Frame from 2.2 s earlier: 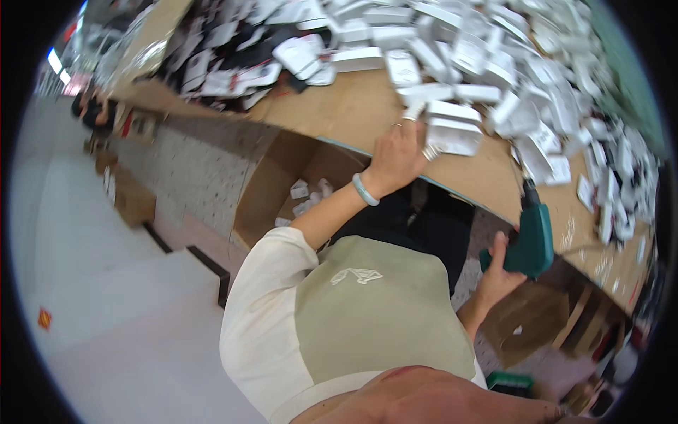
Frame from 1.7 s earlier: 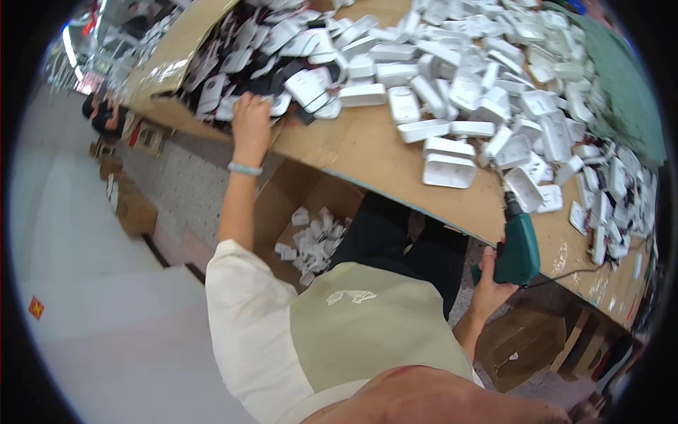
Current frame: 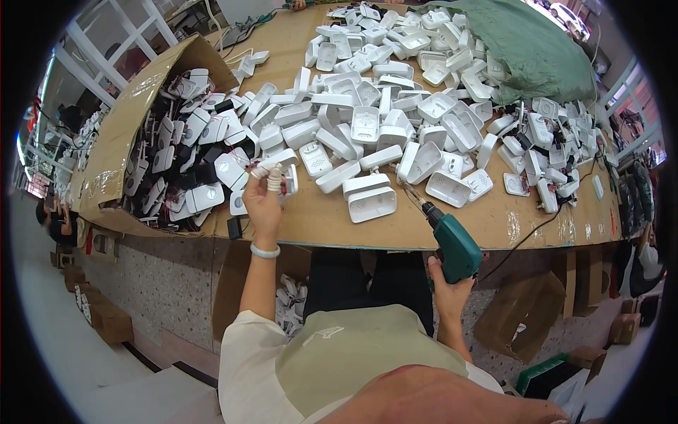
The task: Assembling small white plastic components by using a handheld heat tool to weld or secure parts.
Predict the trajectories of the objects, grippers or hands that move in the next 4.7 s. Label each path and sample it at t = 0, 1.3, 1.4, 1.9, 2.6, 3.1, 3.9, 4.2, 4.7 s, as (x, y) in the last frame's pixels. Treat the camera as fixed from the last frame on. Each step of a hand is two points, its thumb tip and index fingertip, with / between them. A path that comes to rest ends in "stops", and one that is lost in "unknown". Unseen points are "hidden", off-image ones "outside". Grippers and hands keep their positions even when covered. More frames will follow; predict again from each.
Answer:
green soldering gun: (456, 244) (446, 255) (437, 257) (430, 253) (425, 252) (425, 251) (457, 267) (456, 269) (443, 263)
white cover with wires and black module: (282, 175) (316, 223) (317, 224) (324, 227) stops
left hand: (277, 173)/(277, 168) (360, 215)/(355, 213) (362, 218)/(357, 215) (364, 217)/(364, 216) (364, 214)/(365, 210) stops
right hand: (432, 257)/(438, 256) (428, 262)/(435, 263) (423, 268)/(430, 265) (421, 267)/(426, 258) (418, 264)/(422, 257) (419, 263)/(423, 254) (440, 273)/(447, 269) (438, 274)/(444, 272) (428, 272)/(434, 266)

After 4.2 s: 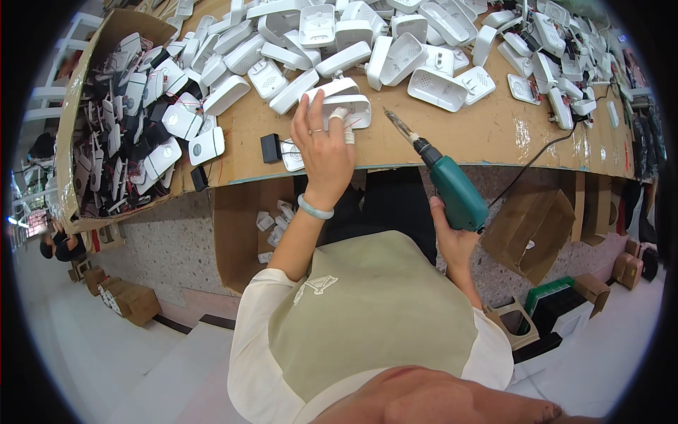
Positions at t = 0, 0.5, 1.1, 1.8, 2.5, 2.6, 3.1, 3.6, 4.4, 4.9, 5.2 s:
green soldering gun: (457, 192) (440, 184) (434, 177) (420, 166) (417, 166) (418, 166) (436, 177) (463, 175) (466, 178) (474, 176) (471, 171)
white plastic housing: (346, 111) (346, 112) (346, 111) (347, 112) (347, 112) (347, 112) (346, 110) (343, 114) (340, 122) (319, 143) (236, 215)
white cover with wires and black module: (292, 155) (292, 156) (292, 155) (294, 155) (294, 155) (294, 155) (293, 153) (293, 155) (289, 163) (315, 177) (253, 239)
left hand: (343, 128)/(341, 120) (342, 133)/(341, 127) (340, 130)/(341, 125) (339, 127)/(340, 118) (341, 123)/(340, 118) (341, 123)/(341, 118) (339, 122)/(340, 117) (337, 126)/(335, 117) (331, 138)/(317, 127) (314, 160)/(298, 151) (245, 224)/(243, 205)
right hand: (435, 198)/(442, 195) (423, 195)/(430, 188) (421, 191)/(427, 181) (412, 181)/(417, 170) (412, 181)/(418, 170) (412, 181)/(418, 171) (421, 190)/(429, 178) (439, 187)/(447, 183) (440, 192)/(453, 180) (443, 190)/(454, 181) (441, 183)/(453, 170)

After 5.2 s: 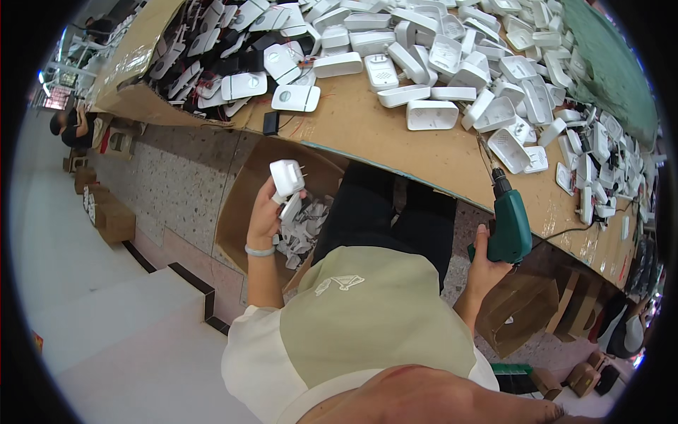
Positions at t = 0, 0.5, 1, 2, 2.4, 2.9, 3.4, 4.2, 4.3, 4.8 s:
green soldering gun: (511, 225) (501, 219) (563, 261) (536, 235) (521, 222) (523, 222) (524, 223) (514, 225) (508, 227) (462, 217)
white cover with wires and black module: (296, 98) (296, 98) (296, 98) (296, 98) (299, 98) (323, 94) (339, 106) (345, 98) (347, 110) (351, 157)
left hand: (290, 189)/(294, 171) (292, 229)/(286, 228) (521, 72)/(537, 70) (401, 164)/(403, 154) (299, 108)/(287, 97) (316, 81)/(318, 73) (310, 107)/(295, 103) (351, 87)/(350, 83) (350, 94)/(350, 91) (398, 152)/(398, 144)
right hand: (483, 226)/(497, 219) (483, 221)/(489, 220) (542, 241)/(554, 243) (500, 225)/(520, 217) (483, 224)/(503, 211) (484, 222)/(501, 209) (486, 222)/(503, 210) (477, 226)/(496, 214) (473, 228)/(489, 218) (449, 225)/(459, 215)

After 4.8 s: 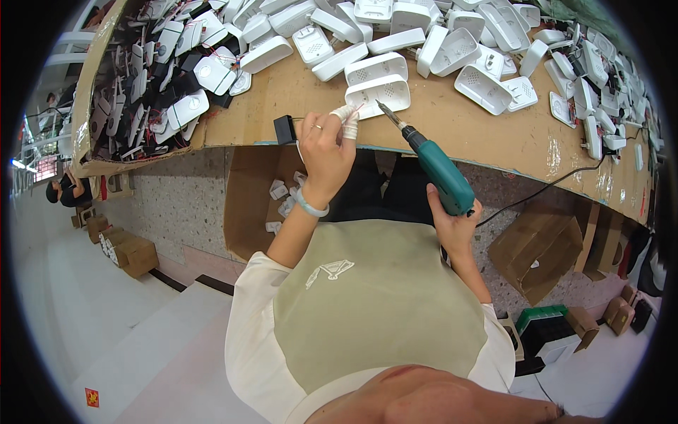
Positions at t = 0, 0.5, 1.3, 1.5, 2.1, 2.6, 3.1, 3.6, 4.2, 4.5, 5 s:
green soldering gun: (445, 176) (429, 167) (428, 165) (428, 164) (430, 164) (442, 171) (434, 165) (434, 165) (457, 177) (459, 181) (446, 168)
right hand: (431, 188)/(440, 175) (424, 180)/(431, 164) (425, 182)/(429, 165) (425, 182)/(430, 165) (426, 180)/(431, 165) (430, 186)/(436, 173) (426, 179)/(431, 166) (426, 179)/(432, 166) (439, 190)/(445, 183) (440, 193)/(445, 189) (433, 183)/(439, 171)

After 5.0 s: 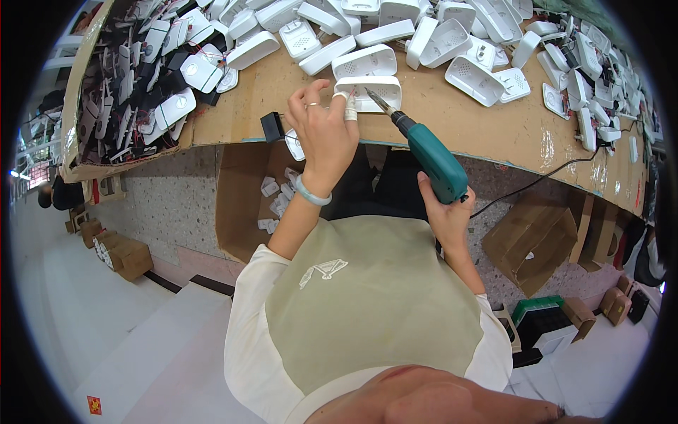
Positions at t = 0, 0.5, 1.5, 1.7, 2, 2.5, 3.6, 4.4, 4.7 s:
green soldering gun: (436, 161) (423, 152) (422, 152) (434, 160) (447, 176) (425, 152) (451, 175) (424, 151) (423, 151)
right hand: (423, 177)/(430, 164) (414, 168)/(420, 154) (415, 169)/(422, 153) (421, 176)/(430, 162) (428, 188)/(435, 176) (414, 169)/(421, 156) (430, 187)/(436, 181) (414, 167)/(420, 155) (415, 167)/(422, 153)

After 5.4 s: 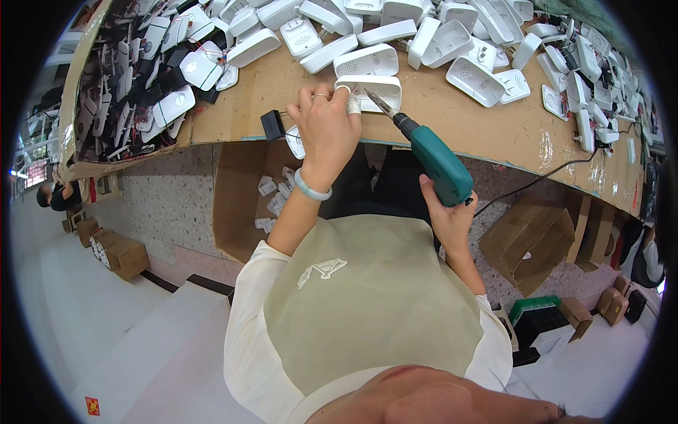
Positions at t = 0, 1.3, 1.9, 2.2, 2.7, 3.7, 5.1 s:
green soldering gun: (441, 164) (428, 152) (429, 155) (441, 165) (472, 179) (457, 179) (423, 157)
left hand: (349, 106)/(345, 96) (349, 107)/(345, 96) (349, 106)/(346, 97) (347, 106)/(344, 98) (347, 109)/(343, 99) (330, 114)/(334, 96) (347, 105)/(343, 97)
right hand: (424, 179)/(431, 169) (417, 167)/(423, 155) (419, 171)/(425, 157) (423, 179)/(430, 171) (441, 185)/(450, 180) (429, 193)/(439, 184) (413, 171)/(420, 158)

